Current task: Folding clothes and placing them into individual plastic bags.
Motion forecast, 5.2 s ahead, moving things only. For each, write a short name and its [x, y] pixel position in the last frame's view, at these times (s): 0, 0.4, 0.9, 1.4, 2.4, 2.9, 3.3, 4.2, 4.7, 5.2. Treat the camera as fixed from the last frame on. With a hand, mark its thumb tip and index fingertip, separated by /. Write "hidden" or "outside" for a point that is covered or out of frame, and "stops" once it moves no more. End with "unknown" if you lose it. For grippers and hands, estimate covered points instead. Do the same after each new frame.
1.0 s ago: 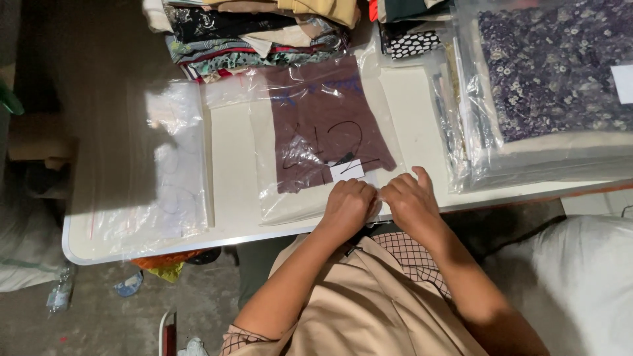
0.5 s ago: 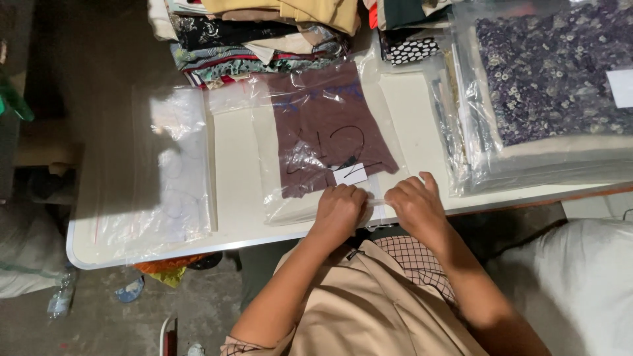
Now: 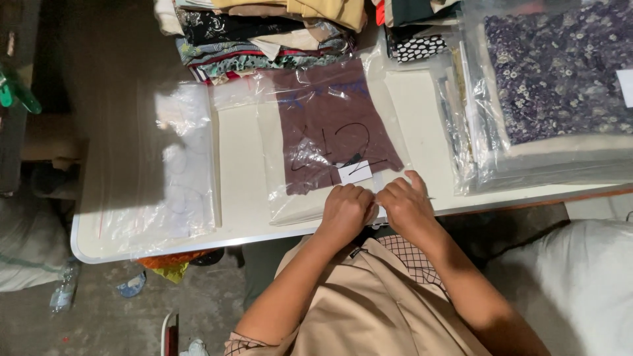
left hand: [371, 206]/[368, 201] [363, 206]/[359, 201] [363, 205]/[360, 202] [358, 209]/[356, 205] [352, 213]/[351, 209] [345, 210]/[342, 208] [336, 209]/[334, 211] [330, 217]/[325, 214] [330, 217]/[327, 214] [327, 221]/[324, 218]
right hand: [388, 199]/[380, 201] [382, 202]/[381, 199] [379, 201]/[374, 202] [370, 203]/[367, 204] [364, 205]/[364, 207] [354, 208]/[355, 205] [357, 205]/[356, 207] [348, 211]/[348, 208] [348, 210]/[342, 213] [339, 215]/[336, 216]

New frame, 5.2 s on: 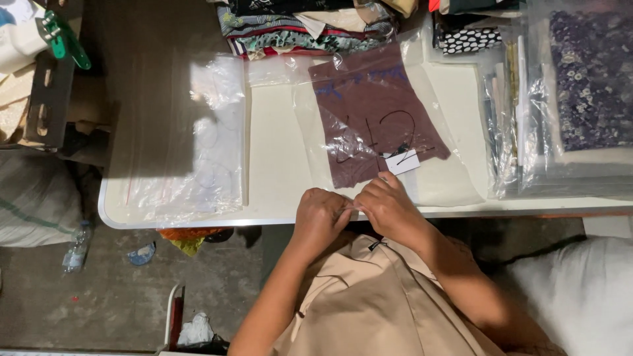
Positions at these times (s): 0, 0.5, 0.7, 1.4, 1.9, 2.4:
left hand: [350, 211]/[347, 207] [341, 211]/[337, 207] [343, 210]/[340, 207] [336, 212]/[333, 209] [343, 216]/[338, 210] [327, 222]/[318, 223]
right hand: [361, 206]/[359, 206] [363, 205]/[361, 205] [356, 207]/[355, 204] [363, 206]/[360, 208] [358, 209]/[355, 207] [401, 210]/[402, 210]

